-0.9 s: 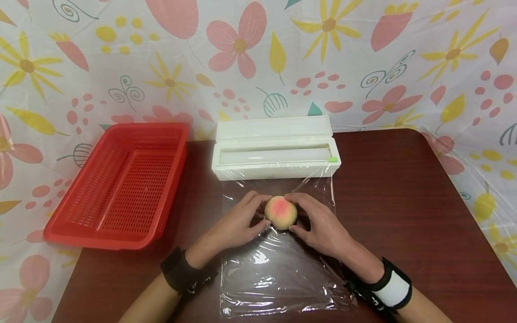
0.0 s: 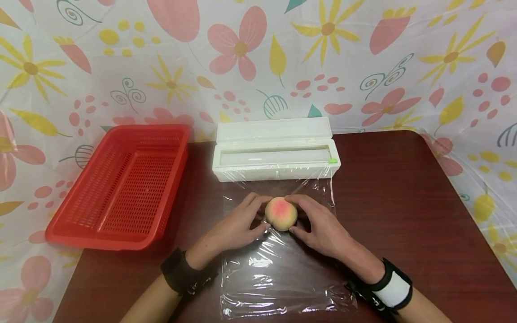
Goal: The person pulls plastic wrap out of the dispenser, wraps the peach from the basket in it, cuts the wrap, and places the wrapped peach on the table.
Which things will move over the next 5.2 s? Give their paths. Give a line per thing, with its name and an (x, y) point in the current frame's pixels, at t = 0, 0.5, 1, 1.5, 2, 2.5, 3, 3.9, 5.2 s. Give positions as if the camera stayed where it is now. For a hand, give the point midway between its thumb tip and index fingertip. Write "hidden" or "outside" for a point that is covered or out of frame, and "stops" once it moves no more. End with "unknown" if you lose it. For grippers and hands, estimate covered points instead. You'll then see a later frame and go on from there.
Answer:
clear plastic wrap sheet: (280, 249) (280, 249) (280, 249) (280, 249) (280, 249) (280, 249) (281, 247) (281, 241) (281, 232)
left hand: (279, 213) (272, 216) (261, 225) (254, 245) (245, 264) (247, 287) (244, 308) (239, 302) (234, 273)
right hand: (295, 214) (303, 215) (313, 223) (322, 236) (329, 252) (333, 272) (341, 298) (350, 299) (354, 267)

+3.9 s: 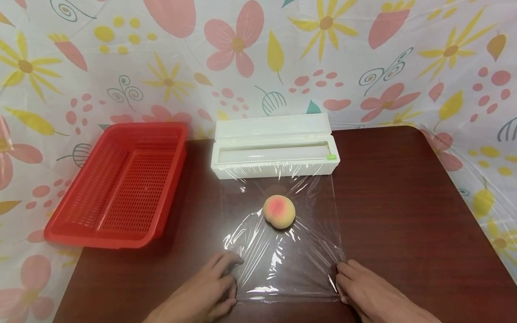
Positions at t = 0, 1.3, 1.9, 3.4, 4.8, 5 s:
peach: (279, 212) (279, 212) (279, 212) (278, 206) (276, 194) (276, 193)
clear plastic wrap sheet: (280, 239) (280, 229) (279, 211) (277, 193) (275, 185) (275, 185)
left hand: (239, 299) (233, 270) (225, 230) (224, 174) (227, 157) (227, 156)
right hand: (349, 295) (353, 264) (353, 227) (343, 176) (334, 156) (334, 155)

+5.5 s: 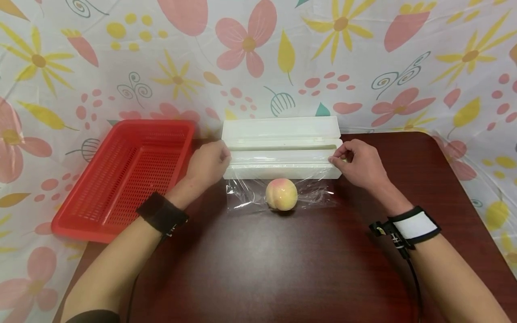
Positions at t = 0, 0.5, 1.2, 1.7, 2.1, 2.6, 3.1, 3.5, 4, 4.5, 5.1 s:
left hand: (233, 157) (234, 157) (240, 154) (253, 161) (258, 166) (291, 177) unknown
right hand: (342, 159) (343, 156) (337, 159) (336, 159) (333, 162) (301, 170) (290, 174) (290, 175) (294, 173) (298, 172) (303, 171)

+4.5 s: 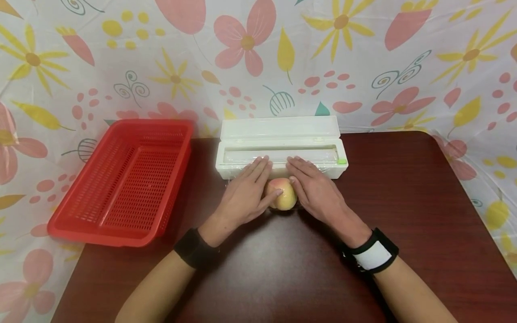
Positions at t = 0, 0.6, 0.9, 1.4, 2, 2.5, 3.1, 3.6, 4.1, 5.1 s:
right hand: (297, 172) (303, 172) (308, 171) (319, 170) (325, 170) (325, 169) (324, 173) (352, 157) (351, 161) (342, 161)

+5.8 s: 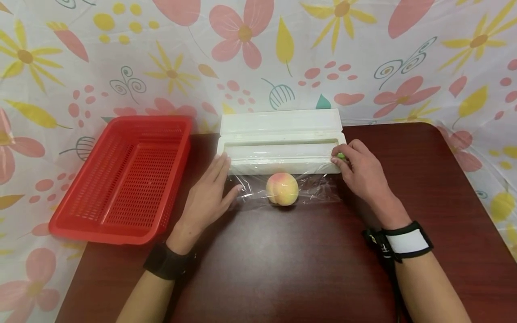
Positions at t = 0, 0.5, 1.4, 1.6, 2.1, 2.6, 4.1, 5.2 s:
green slide cutter: (341, 156) (338, 156) (332, 157) (332, 157) (331, 156) (329, 156) (325, 157) (322, 157)
right hand: (342, 158) (343, 158) (342, 158) (340, 159) (337, 159) (336, 159) (334, 157) (327, 160)

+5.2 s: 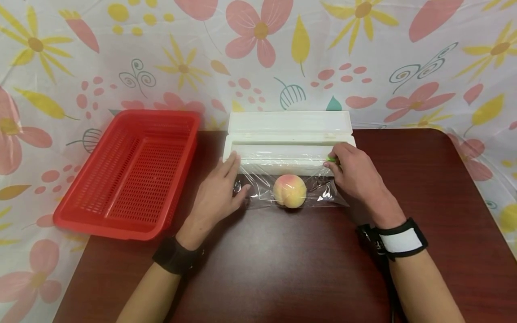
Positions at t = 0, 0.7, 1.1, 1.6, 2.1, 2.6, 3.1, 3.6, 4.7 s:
green slide cutter: (332, 160) (328, 159) (324, 159) (321, 160) (313, 159) (308, 160) (303, 160) (300, 160) (291, 159)
right hand: (337, 163) (334, 162) (333, 162) (331, 162) (325, 161) (319, 160) (315, 160) (310, 160) (303, 161)

